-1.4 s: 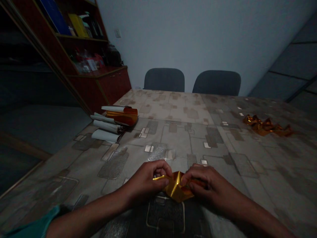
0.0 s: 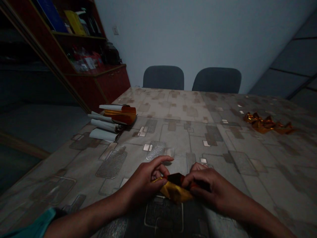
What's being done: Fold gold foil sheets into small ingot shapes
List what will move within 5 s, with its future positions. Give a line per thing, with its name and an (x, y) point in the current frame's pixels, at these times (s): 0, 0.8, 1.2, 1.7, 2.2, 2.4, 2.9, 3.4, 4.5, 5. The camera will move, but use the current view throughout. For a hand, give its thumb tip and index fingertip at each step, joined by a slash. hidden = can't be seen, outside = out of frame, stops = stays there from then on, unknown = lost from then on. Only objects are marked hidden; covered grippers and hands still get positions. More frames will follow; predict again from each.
left hand: (165, 182)/(173, 161) (164, 183)/(172, 190) (174, 207)/(170, 196) (171, 184)/(171, 178) (172, 181)/(168, 181) (168, 186)/(167, 186) (167, 185)/(169, 187) (167, 181)/(170, 182) unknown
right hand: (185, 188)/(182, 191) (188, 199)/(185, 198) (183, 186)/(189, 196) (182, 179)/(184, 183) (185, 181)/(176, 184) (185, 182)/(175, 183) (184, 183)/(177, 187) (185, 182)/(178, 184) (190, 181)/(183, 188) (190, 189)/(187, 193)

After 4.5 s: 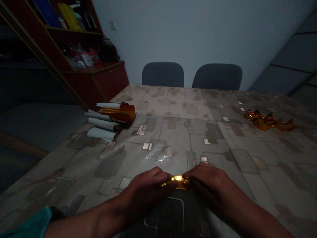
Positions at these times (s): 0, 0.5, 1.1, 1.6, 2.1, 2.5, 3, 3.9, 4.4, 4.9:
right hand: (191, 180)/(184, 187) (191, 188)/(188, 192) (185, 185)/(180, 181) (184, 180)/(180, 181) (189, 195)/(183, 183) (188, 197)/(188, 196) (195, 214)/(184, 195) (186, 182)/(184, 187) (189, 183)/(185, 179) (188, 181)/(188, 183)

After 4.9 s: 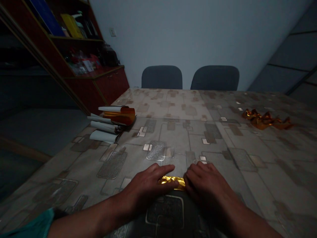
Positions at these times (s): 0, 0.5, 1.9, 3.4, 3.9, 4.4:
folded gold foil sheet: (175, 182) (177, 188) (176, 180) (178, 165) (175, 167) (176, 169)
left hand: (168, 188)/(177, 179) (160, 175)/(170, 168) (172, 186)/(179, 183) (175, 169)/(172, 161) (174, 166)/(170, 166) (177, 170)/(174, 167)
right hand: (188, 180)/(187, 182) (190, 200)/(191, 199) (187, 175)/(181, 180) (184, 172)/(187, 174) (180, 173)/(182, 175) (180, 170)/(182, 176)

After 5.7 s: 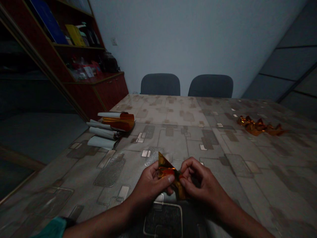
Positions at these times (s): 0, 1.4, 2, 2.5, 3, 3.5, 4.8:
folded gold foil sheet: (173, 175) (175, 170) (177, 170) (178, 167) (179, 165) (178, 177) (177, 175)
left hand: (176, 176)/(172, 173) (173, 168)/(170, 170) (175, 171)/(174, 169) (174, 168)/(174, 168) (175, 170)/(173, 167) (172, 175)/(167, 172) (169, 173)/(170, 164)
right hand: (180, 181)/(182, 177) (184, 170)/(180, 160) (183, 166)/(183, 170) (185, 166)/(184, 166) (186, 167)/(188, 168) (182, 180)/(189, 180) (181, 179)/(189, 181)

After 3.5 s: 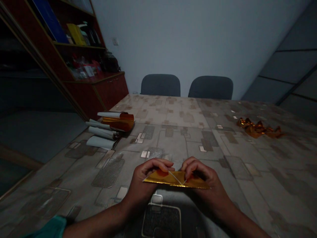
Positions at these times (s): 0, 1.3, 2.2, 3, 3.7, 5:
left hand: (171, 177)/(166, 174) (168, 175)/(169, 165) (172, 174)/(172, 172) (170, 171)/(165, 156) (172, 177)/(167, 158) (175, 176)/(168, 164)
right hand: (181, 182)/(188, 183) (180, 181)/(188, 183) (183, 179)/(188, 182) (185, 182)/(180, 186) (177, 188)/(172, 187) (179, 178)/(182, 179)

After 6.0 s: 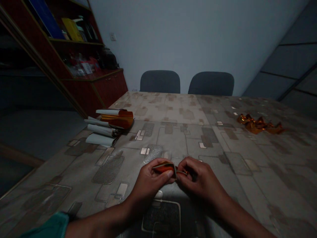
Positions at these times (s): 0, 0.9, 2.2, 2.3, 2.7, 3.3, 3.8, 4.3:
left hand: (175, 172)/(171, 167) (176, 174)/(171, 164) (173, 169)/(169, 162) (174, 170)/(170, 163) (173, 168)/(166, 163) (170, 166)/(164, 161) (167, 161)/(163, 155) (167, 162)/(167, 163)
right hand: (180, 175)/(181, 178) (179, 172)/(180, 174) (178, 173)/(179, 172) (178, 174)/(177, 174) (179, 172)/(176, 169) (176, 173)/(177, 171) (183, 166)/(182, 172) (178, 175)/(185, 174)

